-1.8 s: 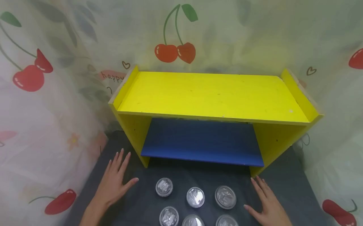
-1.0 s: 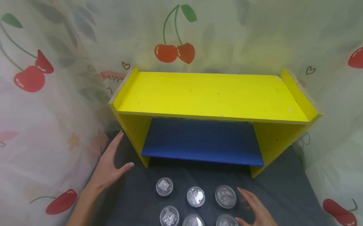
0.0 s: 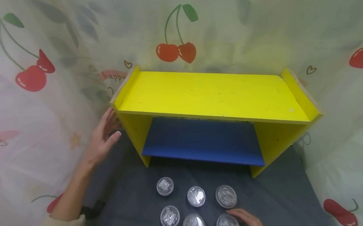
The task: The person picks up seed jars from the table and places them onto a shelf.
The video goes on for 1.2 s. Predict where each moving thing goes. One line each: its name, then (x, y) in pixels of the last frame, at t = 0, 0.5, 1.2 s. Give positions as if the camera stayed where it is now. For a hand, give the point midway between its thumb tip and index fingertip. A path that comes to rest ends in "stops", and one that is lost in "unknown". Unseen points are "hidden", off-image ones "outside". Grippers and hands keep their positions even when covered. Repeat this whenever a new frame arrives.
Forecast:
left hand: (120, 119) (117, 107) (120, 93)

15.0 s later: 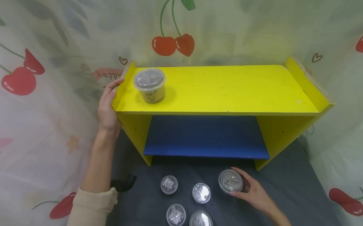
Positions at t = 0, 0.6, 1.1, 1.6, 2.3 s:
large clear lidded seed jar: (230, 181) (230, 170) (229, 167) (230, 161) (231, 151)
right hand: (229, 177) (231, 165) (231, 161) (231, 156) (233, 145)

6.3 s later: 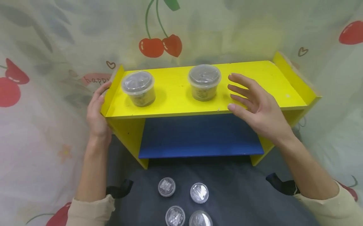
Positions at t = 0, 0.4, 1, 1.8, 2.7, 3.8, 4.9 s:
right hand: (228, 93) (232, 119) (222, 152) (210, 184) (205, 205) (198, 212) (197, 211)

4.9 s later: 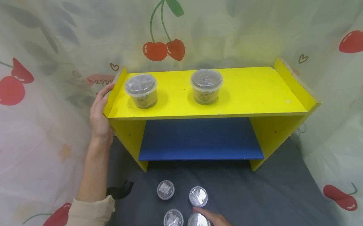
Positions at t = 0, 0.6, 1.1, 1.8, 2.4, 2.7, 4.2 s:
large clear lidded seed jar: (199, 221) (204, 214) (208, 200) (214, 181) (224, 165) (233, 155) (264, 102)
right hand: (196, 215) (200, 208) (205, 194) (211, 175) (221, 160) (229, 151) (260, 94)

